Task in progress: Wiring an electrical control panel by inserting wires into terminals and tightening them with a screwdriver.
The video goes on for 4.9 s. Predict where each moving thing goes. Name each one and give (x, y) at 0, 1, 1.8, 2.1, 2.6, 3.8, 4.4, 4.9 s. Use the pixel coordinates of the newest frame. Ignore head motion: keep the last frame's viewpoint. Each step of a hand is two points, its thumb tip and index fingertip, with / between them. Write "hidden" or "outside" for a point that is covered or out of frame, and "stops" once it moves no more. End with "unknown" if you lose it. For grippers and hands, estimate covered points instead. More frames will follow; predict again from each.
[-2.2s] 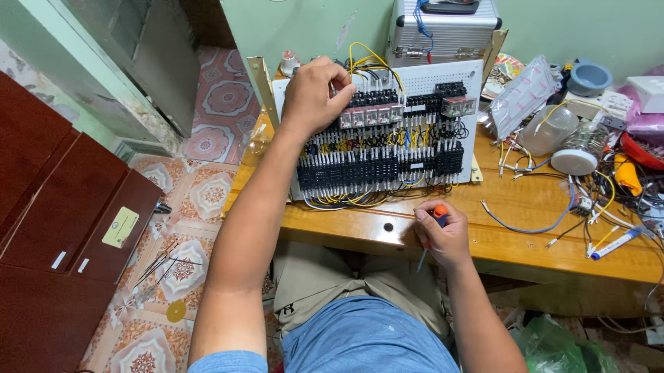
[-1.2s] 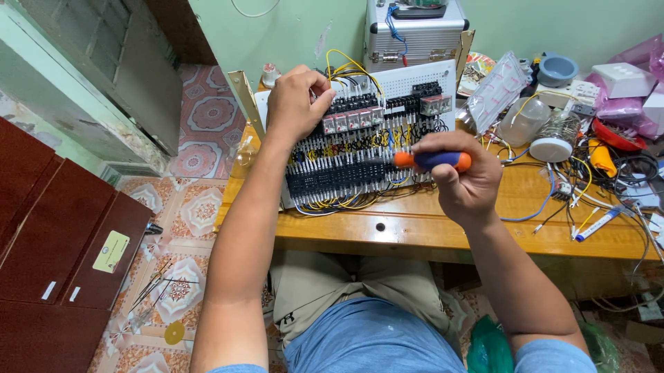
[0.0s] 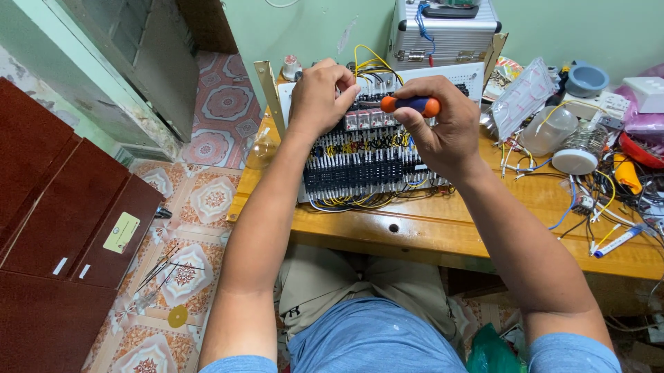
orange and blue screwdriver: (391, 105) (369, 109) (364, 116) (366, 115) (373, 113) (375, 112) (389, 97) (382, 111)
right hand: (398, 110)/(401, 95) (380, 133)/(366, 123) (359, 120)/(348, 115) (359, 120)/(352, 115) (362, 116)/(362, 117) (363, 120)/(357, 115) (399, 90)/(395, 93) (386, 106)/(384, 107)

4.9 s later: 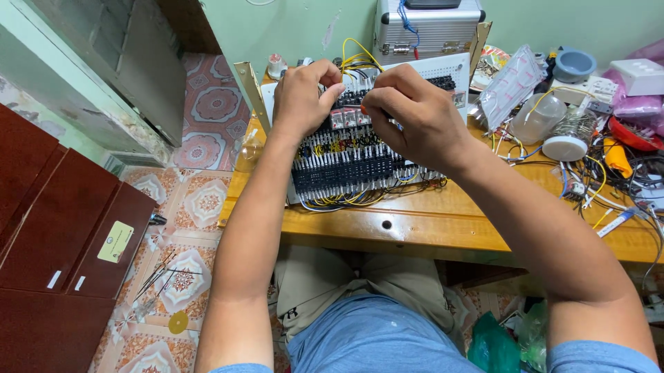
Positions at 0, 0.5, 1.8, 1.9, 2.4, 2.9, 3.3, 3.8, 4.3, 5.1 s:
orange and blue screwdriver: (366, 109) (365, 108) (367, 110) (366, 110) (361, 112) (359, 104) (355, 108) (351, 107) hidden hidden
right hand: (370, 103)/(368, 104) (368, 103)/(367, 103) (367, 104)/(367, 104) (367, 104)/(366, 104) (363, 105)/(363, 106) (344, 118)/(353, 110) (337, 128)/(344, 97) (349, 120)/(334, 93) (330, 124)/(338, 85) (342, 123)/(333, 82)

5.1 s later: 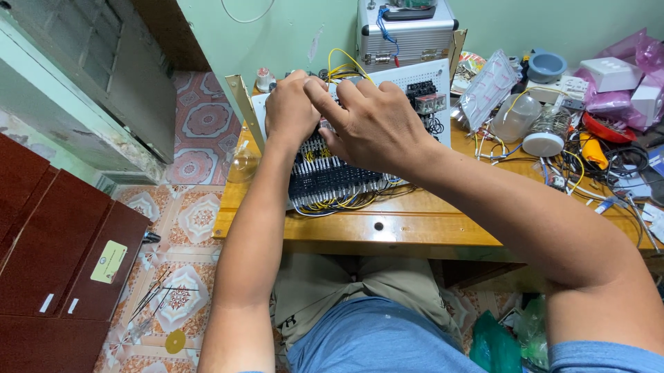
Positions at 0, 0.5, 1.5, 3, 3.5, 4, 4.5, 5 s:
orange and blue screwdriver: hidden hidden (362, 52) (441, 53) (448, 55) (449, 53) (446, 58) (445, 58)
long yellow wire: (341, 51) (341, 50) (337, 59) (371, 70) (373, 67) (371, 62) (366, 60) (365, 58)
left hand: (319, 93)/(317, 96) (327, 96)/(323, 99) (326, 79)/(329, 62) (323, 84)/(335, 76) (323, 83)/(334, 76) (324, 84)/(334, 76) (417, 81)/(421, 70) (431, 72)/(409, 67)
right hand: (325, 128)/(314, 90) (331, 124)/(323, 102) (358, 62)/(347, 41) (423, 65)/(429, 61) (426, 63)/(430, 59) (424, 61)/(430, 57) stops

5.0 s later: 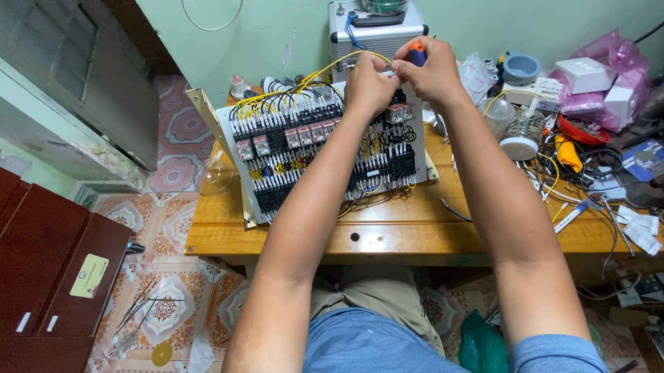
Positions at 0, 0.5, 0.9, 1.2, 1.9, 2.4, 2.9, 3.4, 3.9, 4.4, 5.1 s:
orange and blue screwdriver: (417, 59) (429, 70) (457, 102) (488, 143) (505, 142) (433, 95) (418, 97) stops
left hand: (404, 74)/(382, 68) (396, 74)/(393, 77) stops
right hand: (393, 66)/(399, 60) (405, 71)/(409, 68) (427, 95)/(432, 92) (457, 126)/(461, 125) (500, 105)/(508, 97) (445, 95)/(450, 83) (427, 107)/(425, 93) (422, 99)/(421, 89) (416, 102)/(422, 99) (417, 98)/(417, 97) (416, 96)/(421, 93)

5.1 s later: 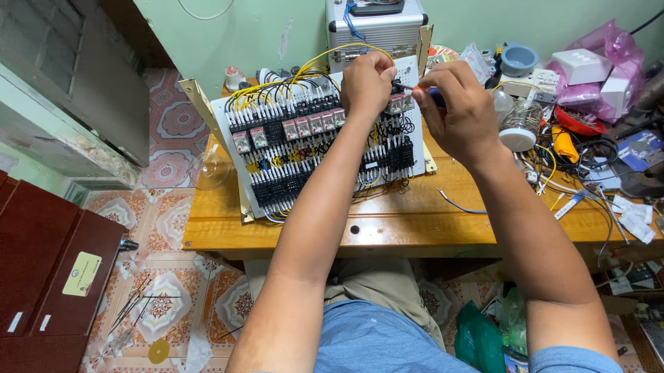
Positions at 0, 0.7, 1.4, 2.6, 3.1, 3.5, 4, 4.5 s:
orange and blue screwdriver: (419, 91) (418, 86) (416, 85) (412, 87) (451, 105) (472, 228) (454, 233) (458, 235)
long yellow wire: (340, 47) (340, 47) (338, 47) (337, 48) (338, 49) (359, 54) (339, 48) (339, 48)
left hand: (393, 69)/(393, 73) (392, 71)/(391, 72) (392, 71)/(391, 74) (393, 70)/(391, 73) (393, 72)/(393, 74) (383, 53)/(376, 57) (292, 88)/(296, 67) (284, 89)/(296, 74)
right hand: (418, 88)/(423, 85) (426, 94)/(434, 66) (425, 88)/(426, 62) (415, 85)/(425, 85) (464, 93)/(471, 89) (479, 192)/(468, 209) (450, 198)/(448, 220) (456, 200)/(452, 221)

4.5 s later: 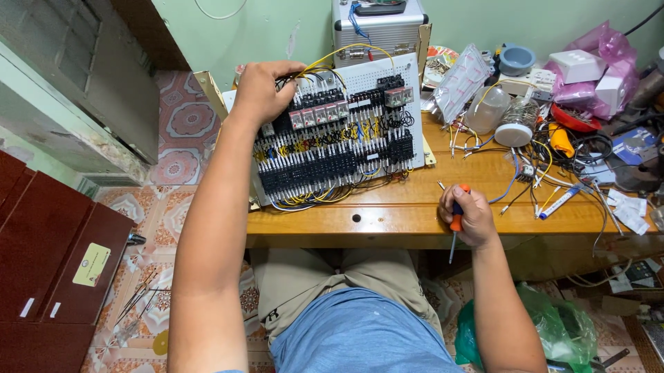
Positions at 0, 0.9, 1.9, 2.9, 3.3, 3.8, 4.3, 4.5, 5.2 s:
orange and blue screwdriver: (455, 223) (460, 223) (536, 200) (547, 177) (530, 168) (437, 207) (426, 219) (421, 216) (400, 217)
long yellow wire: (344, 47) (373, 47) (345, 48) stops
blue wire with white ends: (498, 199) (498, 199) (506, 196) (535, 156) (511, 130) (418, 181) (414, 203) (382, 207) (349, 159)
left hand: (293, 83)/(304, 69) (370, 71)/(372, 38) (319, 80)/(317, 58) (312, 86)/(302, 59) (357, 119)/(360, 109) (370, 149)/(368, 140) (362, 182)/(360, 176) (370, 192)/(370, 188) (369, 196)/(369, 193)
right hand: (454, 189)/(451, 209) (456, 192)/(449, 207) (519, 182)/(513, 177) (535, 160)/(534, 158) (510, 134)/(509, 130) (414, 173)/(412, 169) (407, 185)/(401, 179) (398, 192)/(391, 179) (373, 186)/(375, 186)

